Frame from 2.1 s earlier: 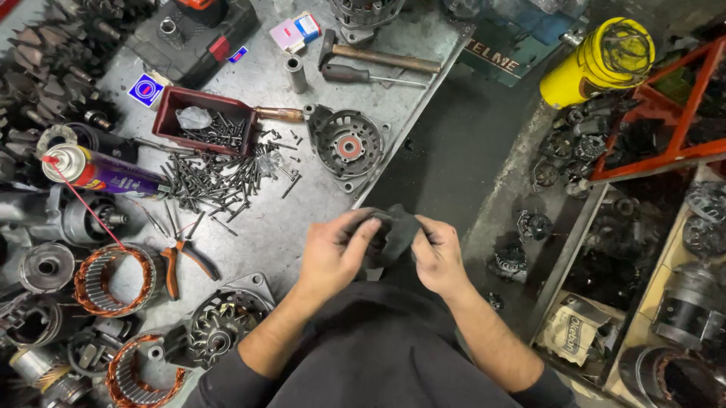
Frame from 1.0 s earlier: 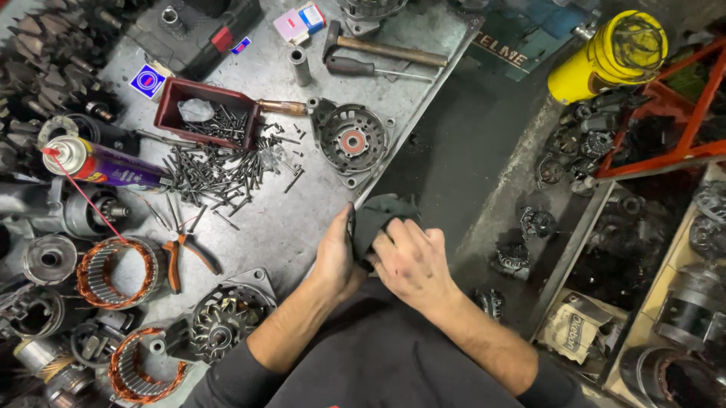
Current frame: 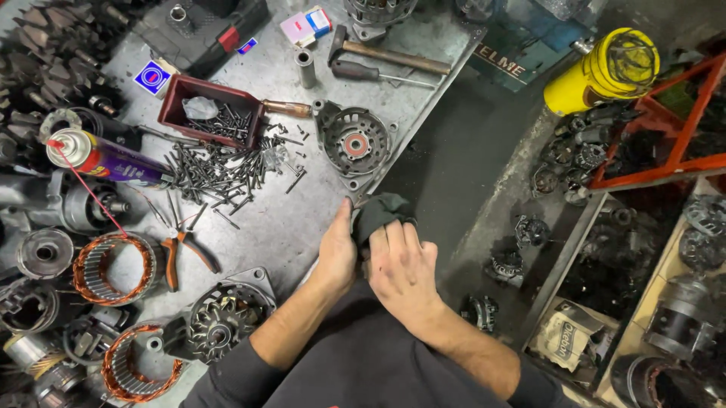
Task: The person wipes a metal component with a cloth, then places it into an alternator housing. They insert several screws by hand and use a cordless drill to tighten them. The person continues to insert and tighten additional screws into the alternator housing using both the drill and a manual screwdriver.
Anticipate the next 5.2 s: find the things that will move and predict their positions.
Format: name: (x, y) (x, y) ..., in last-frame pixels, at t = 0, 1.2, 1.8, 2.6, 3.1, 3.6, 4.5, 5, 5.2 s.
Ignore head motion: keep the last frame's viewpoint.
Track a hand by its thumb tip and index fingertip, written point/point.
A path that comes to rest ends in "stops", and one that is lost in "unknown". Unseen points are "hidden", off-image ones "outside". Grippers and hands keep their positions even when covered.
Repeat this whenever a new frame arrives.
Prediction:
dark green cloth: (382, 218) (378, 227) (396, 231) (374, 242) (362, 250) (382, 224) (379, 265) (396, 228) (393, 229)
metal bearing retainer ring: hidden (353, 221) (361, 227) (333, 236) hidden hidden hidden (337, 222) (338, 224)
left hand: (344, 203)/(379, 214) (325, 210)/(368, 207) (341, 209)/(369, 209) (274, 203)/(351, 184) (317, 199)/(385, 204) (332, 203)/(367, 192) (356, 226)/(358, 202) (307, 195)/(359, 171) (312, 198)/(359, 175)
right hand: (375, 252)/(377, 237) (365, 253)/(369, 244) (398, 242)/(400, 202) (356, 278)/(366, 248) (361, 288)/(343, 272) (365, 254)/(375, 232) (396, 280)/(383, 265) (384, 259)/(392, 249) (379, 259)/(384, 241)

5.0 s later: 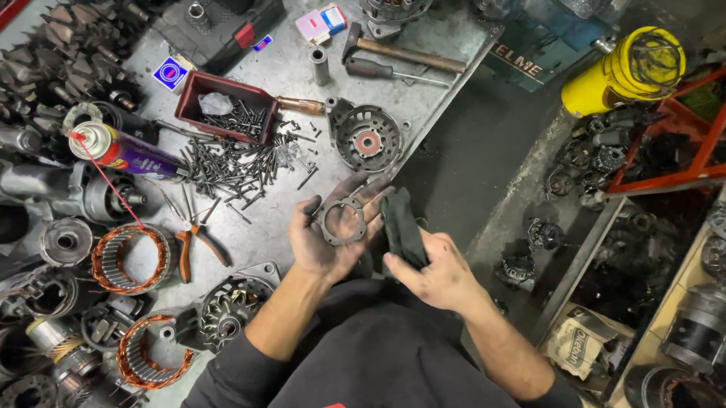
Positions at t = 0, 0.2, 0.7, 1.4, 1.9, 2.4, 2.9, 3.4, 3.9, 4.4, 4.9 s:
dark green cloth: (402, 230) (398, 230) (394, 239) (389, 219) (391, 218) (402, 220) (413, 222) (378, 254) (394, 231) (473, 197) hidden
metal bearing retainer ring: (343, 222) (344, 224) (362, 233) (368, 220) (372, 211) (384, 221) (360, 218) (363, 218) (353, 192) (345, 170) (357, 144)
left hand: (314, 194)/(366, 172) (319, 198)/(366, 176) (345, 203)/(377, 201) (373, 217)/(382, 196) (373, 217)/(385, 199) (370, 216)/(384, 198) (324, 197)/(349, 190) (350, 211)/(366, 197) (374, 191)/(388, 185) (342, 174)/(351, 165) (376, 154)/(348, 124)
right hand: (389, 260)/(397, 250) (383, 260)/(390, 242) (375, 266)/(392, 236) (389, 253)/(385, 222) (390, 247)/(404, 231) (401, 243)/(415, 235) (410, 238)/(419, 230) (380, 273)/(394, 264) (424, 260)/(396, 241) (484, 194)/(478, 192) (379, 221)/(375, 196)

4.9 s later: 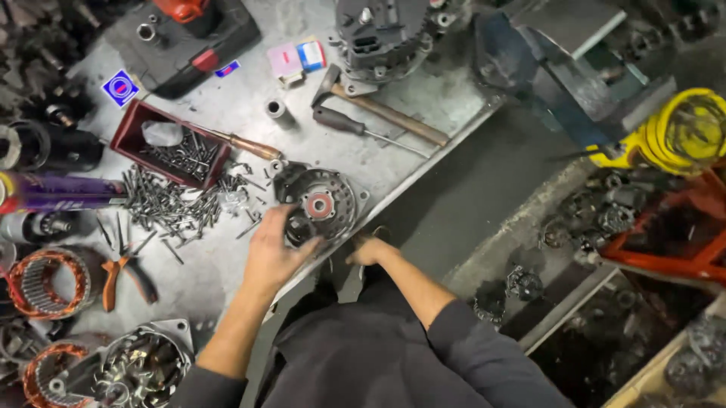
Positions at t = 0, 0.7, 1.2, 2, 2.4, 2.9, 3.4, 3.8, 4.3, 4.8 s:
left hand: (319, 239)/(293, 204) (326, 227)/(320, 199) (323, 231)/(317, 201) (316, 222)/(325, 210) (324, 223)/(322, 220) stops
right hand: (346, 266)/(349, 235) (436, 268)/(444, 266) (437, 259)/(447, 250) (450, 260)/(460, 253) (452, 258)/(452, 256) (443, 274)/(449, 274) (441, 295)/(443, 294) (428, 309)/(430, 306) (434, 306)/(431, 303) (416, 260)/(422, 260)

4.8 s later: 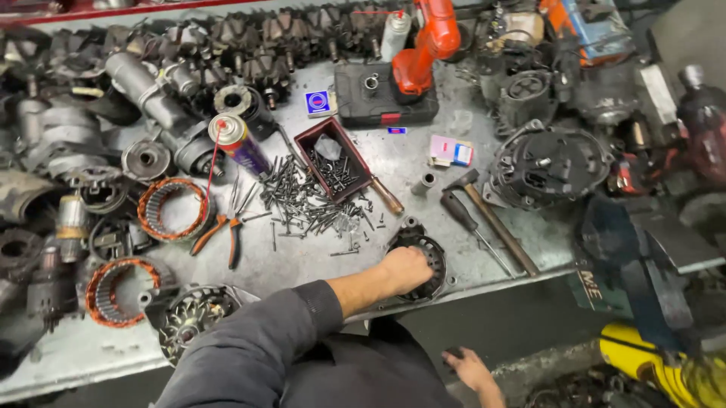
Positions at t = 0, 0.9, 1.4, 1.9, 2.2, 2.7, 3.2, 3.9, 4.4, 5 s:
alternator housing with red bearing: (417, 266) (417, 266) (417, 266) (417, 266) (417, 266) (415, 272) (418, 253) (365, 278) (353, 296) (353, 307)
small metal screw: hidden hidden hidden hidden hidden (452, 224) (517, 260) (380, 297) hidden hidden
left hand: (413, 278)/(412, 274) (412, 278)/(409, 278) (410, 280)/(411, 274) (413, 276)/(415, 272) (411, 277)/(419, 272) (411, 283)/(417, 277) (415, 275)/(419, 253) (360, 290)/(367, 281) (343, 309)/(360, 296) (342, 309)/(361, 302)
right hand: (445, 353)/(447, 356) (371, 217)/(371, 196) (332, 188)/(331, 184) (327, 188)/(326, 171) (379, 195)/(384, 184) (449, 229)/(462, 223) (518, 264)/(533, 262) (382, 301)/(390, 296) (365, 329)/(366, 318) (363, 344)/(366, 331)

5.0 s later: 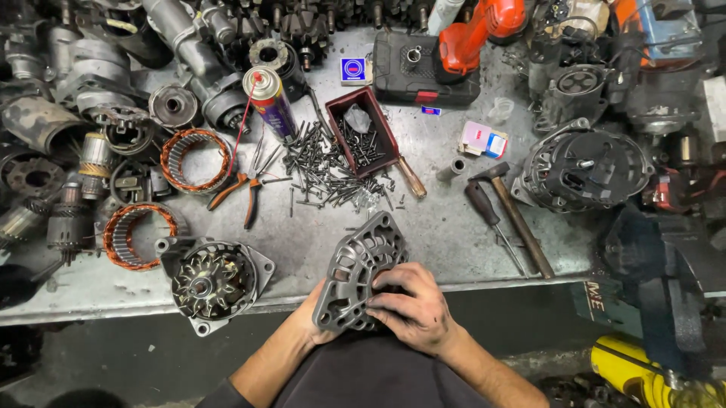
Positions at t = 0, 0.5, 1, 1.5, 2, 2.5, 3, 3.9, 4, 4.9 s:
alternator housing with red bearing: (361, 275) (344, 280) (330, 276) (316, 262) (318, 255) (317, 255) (318, 255) (323, 256) (330, 258) (373, 287)
left hand: (349, 276)/(369, 272) (326, 284)/(342, 274) (324, 292)/(329, 268) (293, 262)/(313, 255) (292, 257)/(313, 249) (292, 261)/(311, 253) (297, 264)/(304, 254) (295, 291)/(312, 287) (300, 298)/(317, 293) (360, 267)/(386, 270)
right hand: (369, 313)/(374, 301) (358, 313)/(360, 295) (380, 156)/(383, 146) (365, 167)/(363, 163) (366, 164)/(363, 161) (364, 162)/(364, 157) (361, 152)/(361, 147) (405, 178)/(397, 179) (425, 194)/(415, 195) (460, 279)/(456, 273)

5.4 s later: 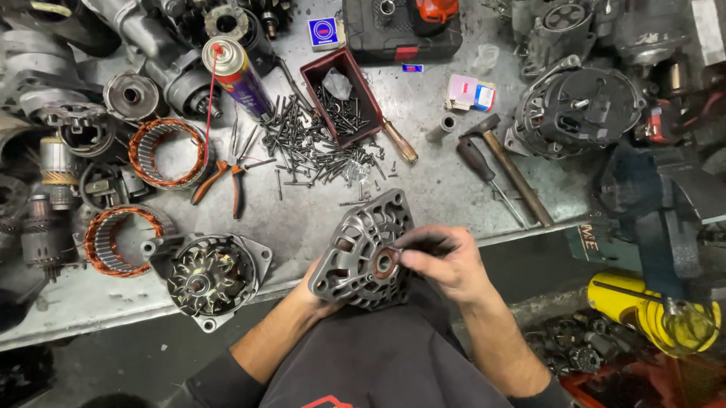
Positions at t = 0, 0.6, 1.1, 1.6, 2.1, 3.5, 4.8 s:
alternator housing with red bearing: (365, 254) (358, 257) (369, 263) (361, 266) (360, 261) (304, 246) (338, 237)
left hand: (350, 245)/(373, 243) (346, 251)/(363, 241) (357, 268)/(372, 259) (354, 276)/(367, 260) (354, 260)/(368, 252) (304, 330)/(306, 300) (323, 280)/(342, 274)
right hand: (407, 258)/(400, 243) (389, 261)/(390, 247) (390, 274)/(397, 197) (384, 274)/(392, 206) (382, 270)/(390, 203) (344, 123)/(343, 123) (411, 163)/(413, 158)

